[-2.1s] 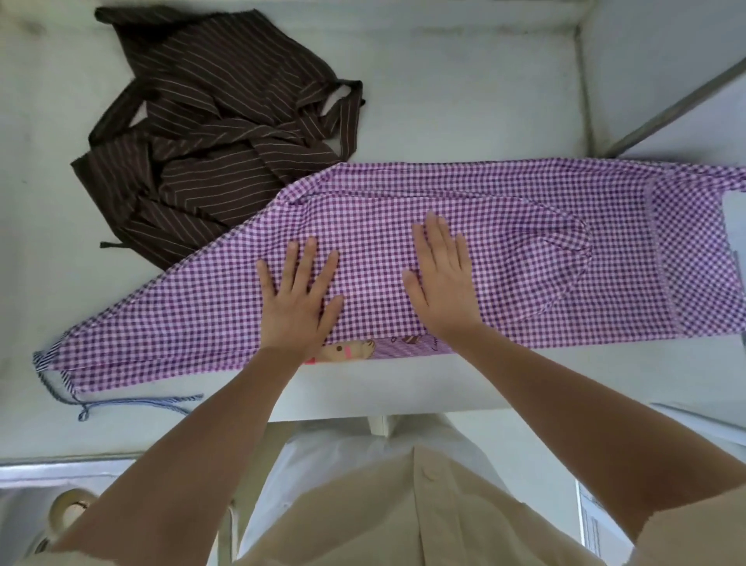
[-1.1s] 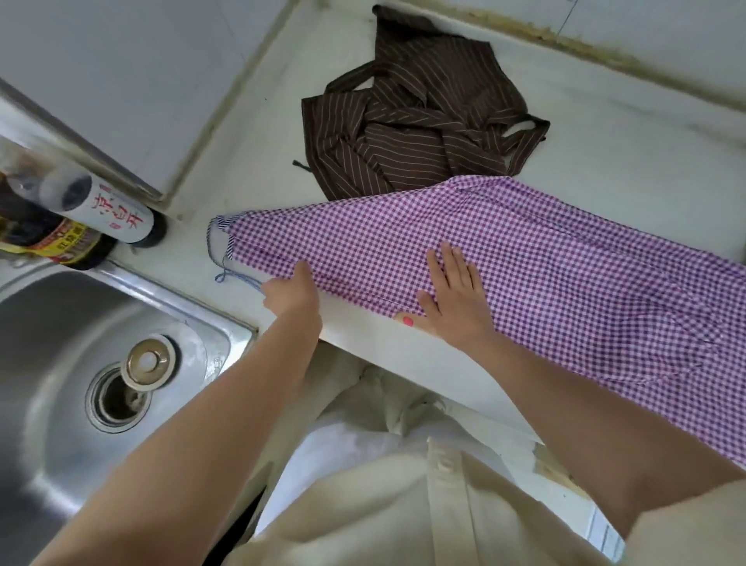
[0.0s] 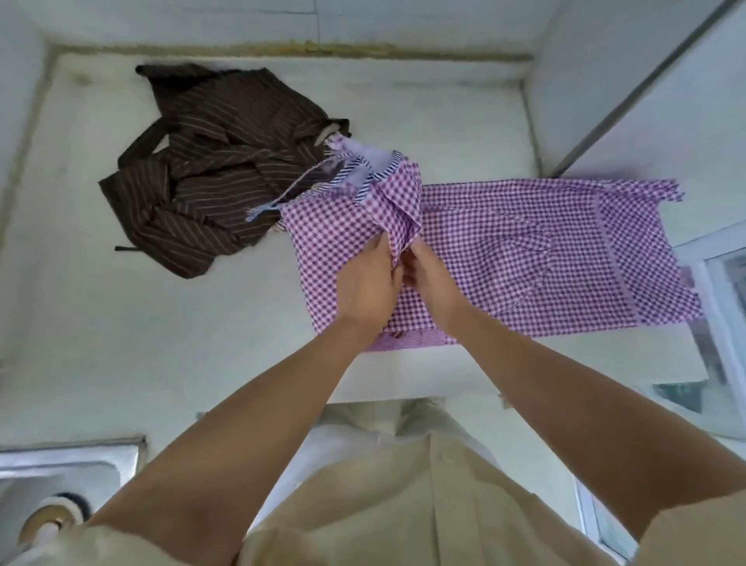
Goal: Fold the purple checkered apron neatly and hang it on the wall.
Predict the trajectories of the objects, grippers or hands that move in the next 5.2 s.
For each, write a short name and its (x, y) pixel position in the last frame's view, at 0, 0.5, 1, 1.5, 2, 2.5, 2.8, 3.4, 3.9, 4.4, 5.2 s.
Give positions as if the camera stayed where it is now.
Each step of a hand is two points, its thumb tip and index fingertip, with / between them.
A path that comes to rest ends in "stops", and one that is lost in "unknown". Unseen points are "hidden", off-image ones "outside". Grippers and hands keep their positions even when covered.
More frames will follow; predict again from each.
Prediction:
purple checkered apron: (478, 251) (504, 258) (505, 258) (426, 265) (413, 265) (408, 265) (419, 265) (421, 263) (419, 263) (410, 267) (432, 265)
left hand: (394, 251)/(389, 244) (514, 269)/(502, 262) (411, 280)/(379, 284) (300, 300)/(265, 290) (465, 313)/(457, 291) (475, 304)/(479, 283) (497, 304)/(483, 275) (521, 312)/(492, 272) (534, 314)/(514, 273) (542, 311)/(514, 271) (447, 310)/(416, 287)
right hand: (407, 242)/(387, 248) (560, 229)/(560, 215) (563, 258)/(561, 256) (461, 276)/(459, 269) (562, 257)/(518, 267) (530, 281)/(529, 278) (578, 270)/(572, 274) (613, 280)/(600, 271) (632, 272)/(618, 275) (703, 269)/(717, 278) (505, 295)/(500, 252)

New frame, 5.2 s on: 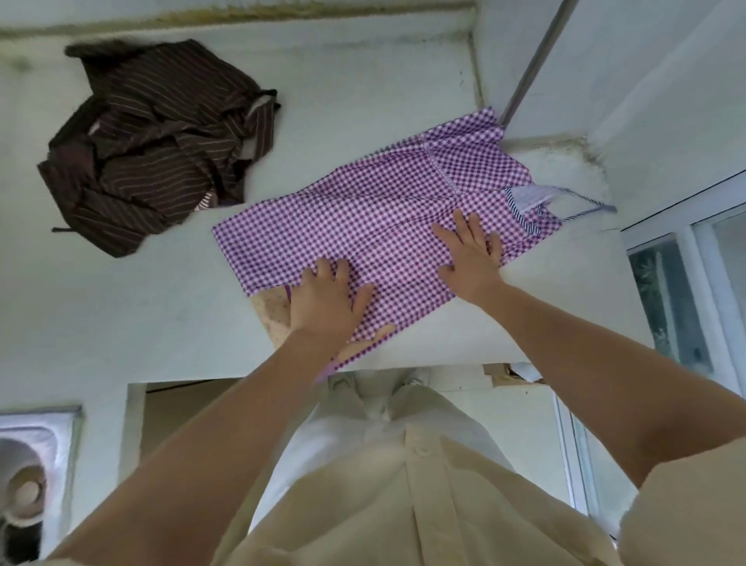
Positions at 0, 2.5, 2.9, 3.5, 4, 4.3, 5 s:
purple checkered apron: (385, 239) hidden hidden (367, 260) (360, 252) stops

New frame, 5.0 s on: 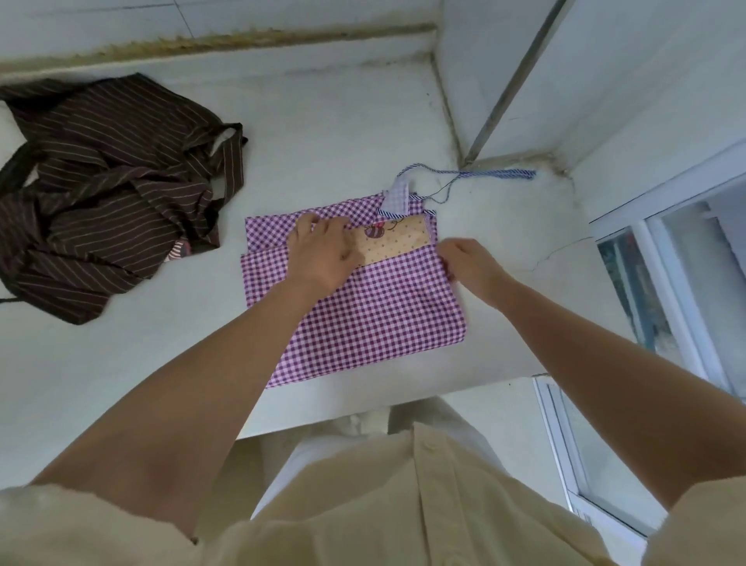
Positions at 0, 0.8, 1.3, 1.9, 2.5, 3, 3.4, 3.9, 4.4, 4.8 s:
purple checkered apron: (356, 292) (356, 287) (356, 283) (352, 281) (353, 262) (353, 262) (352, 269) (360, 283) (366, 245) (328, 177)
left hand: (359, 247)/(344, 217) (369, 248)/(361, 246) (360, 228)/(352, 227) (330, 214)/(319, 211) (349, 251)/(339, 220) (313, 239)/(301, 220) (332, 249)/(306, 201) (328, 255)/(320, 236) (305, 211)/(296, 211) (284, 223)/(295, 201)
right hand: (439, 249)/(437, 266) (375, 221)/(363, 229) (373, 231)/(374, 228) (380, 211)/(373, 203) (372, 247)/(364, 218) (391, 213)/(384, 184) (382, 236)/(383, 181) (383, 235)/(386, 219) (392, 190)/(407, 185) (412, 201)/(397, 179)

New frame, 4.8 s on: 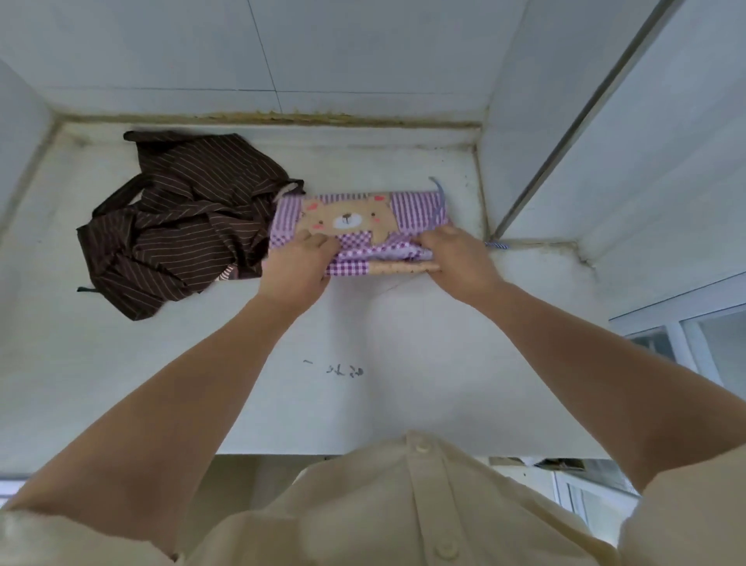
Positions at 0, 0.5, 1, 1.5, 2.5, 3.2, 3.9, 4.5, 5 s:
purple checkered apron: (361, 233) (370, 307) (363, 298) (362, 287) (350, 315) (348, 328) (343, 304) (337, 295) (341, 292)
left hand: (318, 265)/(331, 248) (337, 338)/(343, 322) (327, 319)/(334, 305) (324, 272)/(316, 250) (341, 296)/(338, 300) (322, 357)/(340, 337) (334, 354)/(323, 324) (306, 284)/(308, 318) (360, 341)/(353, 295)
right hand: (433, 264)/(423, 244) (431, 333)/(440, 319) (411, 291)/(423, 286) (406, 268)/(411, 266) (381, 278)/(379, 252) (389, 356)/(355, 325) (375, 316)/(377, 331) (371, 279)/(379, 311) (373, 271)/(382, 300)

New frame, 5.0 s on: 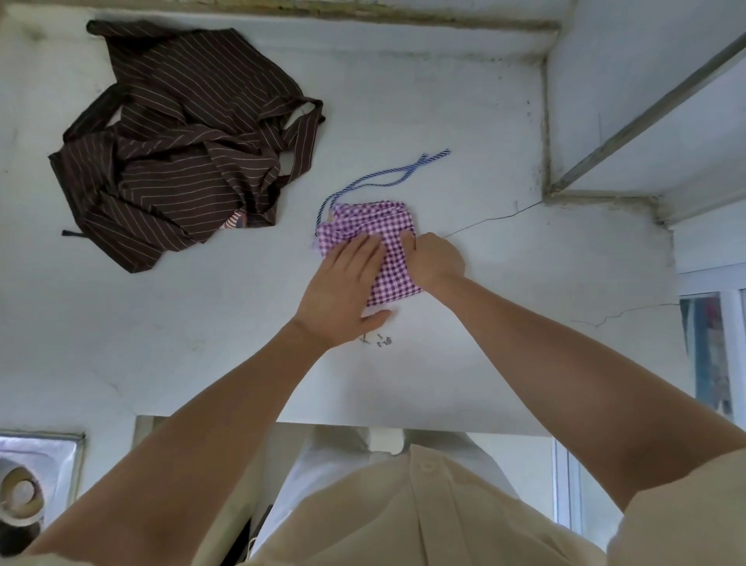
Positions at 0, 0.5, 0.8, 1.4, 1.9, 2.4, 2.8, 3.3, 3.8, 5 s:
purple checkered apron: (369, 251) (374, 248) (369, 234) (363, 229) (362, 239) (344, 242) (330, 279) (328, 295) (335, 275) (342, 267)
left hand: (389, 309)/(382, 254) (376, 295)/(379, 252) (359, 242)/(344, 232) (354, 200)/(323, 224) (349, 218)/(315, 211) (368, 237)/(359, 228) (345, 282)/(350, 256) (336, 308)/(354, 277) (355, 271)/(351, 258) (341, 250)/(345, 246)
right hand: (407, 226)/(414, 260) (400, 300)/(394, 253) (388, 236)/(400, 217) (378, 223)/(386, 199) (365, 228)/(378, 249) (375, 242)/(372, 255) (385, 258)/(377, 244) (387, 256)/(384, 263) (378, 280)/(375, 300) (406, 257)/(387, 252)

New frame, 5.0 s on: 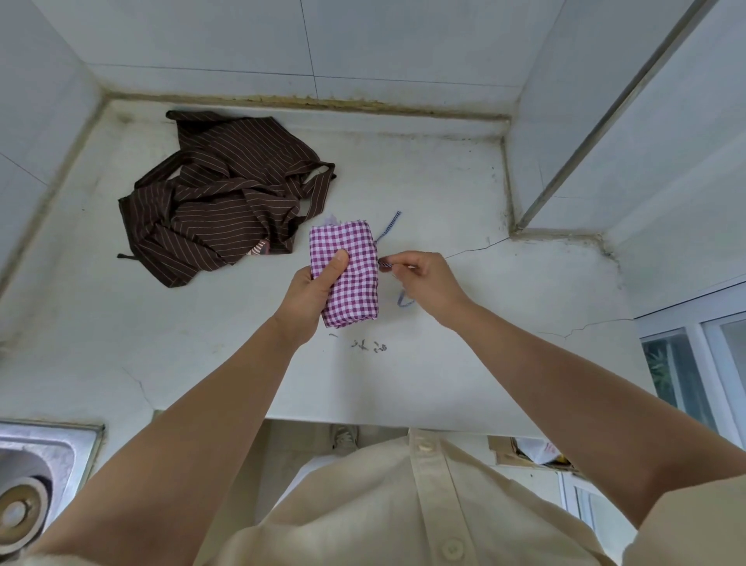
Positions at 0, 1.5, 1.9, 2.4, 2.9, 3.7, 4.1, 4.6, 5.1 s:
purple checkered apron: (346, 273) (395, 261) (390, 331) (375, 328) (357, 281) (357, 279) (347, 269) (344, 278) (335, 288)
left hand: (346, 253)/(348, 260) (359, 280)/(352, 290) (391, 302)/(383, 309) (378, 288)/(380, 293) (326, 252)/(332, 265) (320, 255)/(327, 265) (303, 248)/(311, 258) (301, 256)/(310, 267) (293, 268)/(303, 277)
right hand: (397, 266)/(382, 263) (395, 261)/(395, 259) (378, 324)/(381, 316) (374, 327)/(381, 310) (357, 268)/(362, 281) (363, 289)/(370, 292) (356, 265)/(371, 247) (389, 247)/(385, 244) (354, 278)/(356, 275)

